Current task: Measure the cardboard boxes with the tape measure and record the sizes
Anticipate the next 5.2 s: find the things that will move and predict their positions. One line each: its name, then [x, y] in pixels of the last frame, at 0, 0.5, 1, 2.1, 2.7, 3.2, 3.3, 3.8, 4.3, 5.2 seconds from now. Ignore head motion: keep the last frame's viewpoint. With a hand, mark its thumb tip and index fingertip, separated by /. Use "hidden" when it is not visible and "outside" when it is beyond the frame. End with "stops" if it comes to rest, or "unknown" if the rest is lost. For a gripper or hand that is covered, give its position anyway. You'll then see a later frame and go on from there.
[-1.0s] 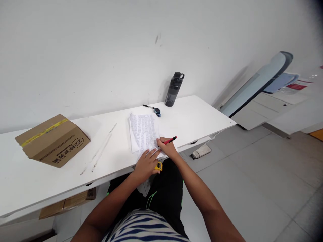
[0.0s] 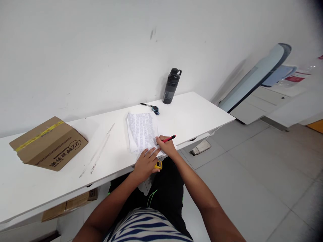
small cardboard box with yellow tape: [49, 144] [49, 144] [49, 144] [49, 144] [49, 144] [49, 144] [49, 144] [49, 144] [49, 144] [49, 154]
yellow tape measure: [158, 165] [159, 165] [158, 165] [158, 164] [158, 164] [158, 165] [158, 165] [160, 171] [143, 175] [126, 174]
red and black pen: [168, 139] [168, 139] [169, 139] [169, 139] [169, 139] [169, 142] [170, 142] [169, 145] [147, 140] [147, 140]
left hand: [159, 170]/[157, 161] [160, 170]/[157, 160] [159, 171]/[157, 160] [159, 170]/[157, 160] [160, 170]/[157, 160] [159, 170]/[158, 160] [159, 170]/[158, 160] [163, 177]/[158, 165] [150, 189]/[137, 168] [51, 159]/[41, 148]
right hand: [157, 138]/[163, 145] [157, 138]/[163, 145] [158, 137]/[161, 144] [158, 137]/[161, 144] [158, 137]/[160, 144] [160, 134]/[156, 135] [160, 133]/[156, 134] [158, 138]/[158, 137] [155, 140]/[159, 131] [134, 171]/[121, 165]

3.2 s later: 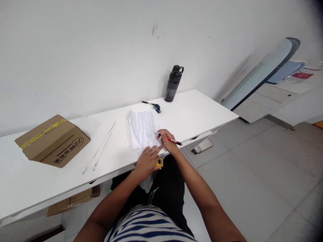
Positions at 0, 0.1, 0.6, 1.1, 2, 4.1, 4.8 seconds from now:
small cardboard box with yellow tape: [53, 141] [53, 141] [53, 141] [53, 141] [52, 151] [86, 166] [84, 169]
yellow tape measure: [159, 163] [160, 163] [161, 169] [145, 172] [128, 171] [106, 136] [108, 137]
red and black pen: [171, 140] [172, 140] [170, 143] [149, 137] stops
left hand: [161, 168]/[159, 158] [161, 168]/[159, 158] [164, 175]/[159, 163] [151, 186]/[139, 165] [56, 156]/[45, 145] [50, 167]/[49, 163] [50, 170]/[50, 164]
right hand: [162, 132]/[158, 133] [162, 131]/[158, 132] [159, 136]/[160, 135] [157, 138]/[160, 129] [136, 168]/[123, 162] [102, 143]/[109, 124] [105, 144]/[113, 124]

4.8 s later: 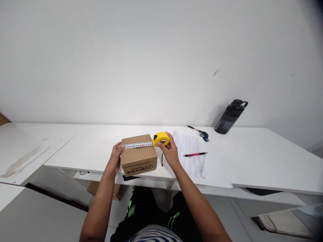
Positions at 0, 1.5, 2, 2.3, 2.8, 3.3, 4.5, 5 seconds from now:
yellow tape measure: [161, 139] [162, 140] [162, 140] [162, 139] [140, 177] [143, 165] [143, 134] [119, 137]
left hand: [124, 146]/[122, 143] [123, 146]/[124, 145] [124, 146]/[125, 144] [123, 141]/[123, 142] [138, 129]/[138, 130] [139, 134]/[140, 135] [127, 162]/[119, 150] [128, 149]/[122, 141]
right hand: [159, 143]/[166, 131] [160, 144]/[167, 132] [160, 144]/[167, 133] [159, 145]/[167, 135] [133, 184]/[139, 168] [133, 170]/[141, 152] [139, 135]/[145, 128] [117, 143]/[117, 135]

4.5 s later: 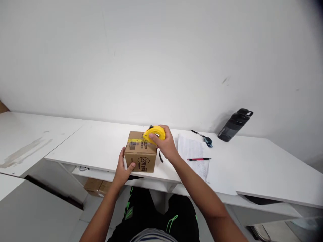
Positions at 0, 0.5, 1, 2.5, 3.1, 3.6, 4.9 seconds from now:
yellow tape measure: [154, 134] [129, 135] [148, 136] [168, 141] stops
left hand: [133, 161]/[125, 148] [136, 147]/[130, 139] stops
right hand: [151, 135]/[156, 128] [126, 141]/[126, 132] [145, 141]/[145, 132] [165, 145]/[165, 135] stops

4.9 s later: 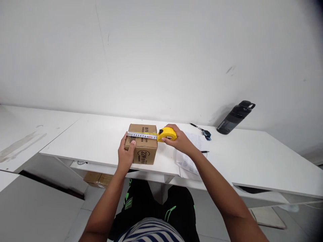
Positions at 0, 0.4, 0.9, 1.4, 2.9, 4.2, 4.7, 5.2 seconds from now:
small cardboard box with yellow tape: [142, 144] [141, 144] [140, 142] [144, 124] stops
yellow tape measure: [167, 134] [167, 134] [170, 157] [172, 177] [206, 186] [203, 188] stops
red and black pen: [205, 151] [205, 151] [205, 151] [205, 151] [227, 170] [232, 170] stops
left hand: [133, 140]/[127, 132] [133, 140]/[128, 132] [132, 139]/[129, 132] [146, 129]/[135, 121] [209, 193]/[206, 181] [204, 193]/[203, 181] [204, 192]/[206, 181] [204, 193]/[206, 182]
right hand: [162, 139]/[164, 129] [163, 140]/[165, 130] [169, 156]/[176, 147] [174, 178]/[175, 167] [215, 163]/[210, 164] [219, 161]/[214, 168] [220, 161]/[215, 169] [221, 161]/[216, 170]

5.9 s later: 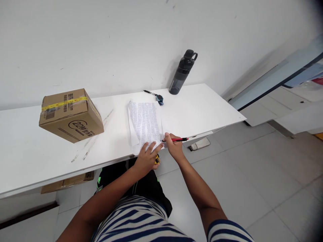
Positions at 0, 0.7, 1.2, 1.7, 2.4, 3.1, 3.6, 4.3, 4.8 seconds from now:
small cardboard box with yellow tape: [71, 116] [71, 116] [71, 116] [73, 122] [94, 123] [88, 122] [89, 126] [97, 127] [97, 128]
yellow tape measure: [157, 159] [157, 160] [156, 179] [57, 143] [46, 112] [86, 101] [27, 115] [47, 105] [54, 110]
red and black pen: [176, 139] [178, 138] [142, 126] [132, 129] stops
left hand: [158, 163]/[160, 152] [158, 164]/[159, 154] [157, 190]/[154, 171] [34, 160]/[39, 134] [41, 130]/[38, 122] [36, 128]/[35, 120] [36, 130]/[37, 120] [51, 126]/[32, 119] [54, 124]/[57, 117]
right hand: [167, 133]/[165, 142] [169, 132]/[165, 140] [149, 129]/[148, 121] [42, 138]/[57, 134] [41, 122]/[48, 106] [83, 109]/[88, 96] [27, 125]/[33, 110] [39, 115]/[53, 101] [50, 119]/[61, 105]

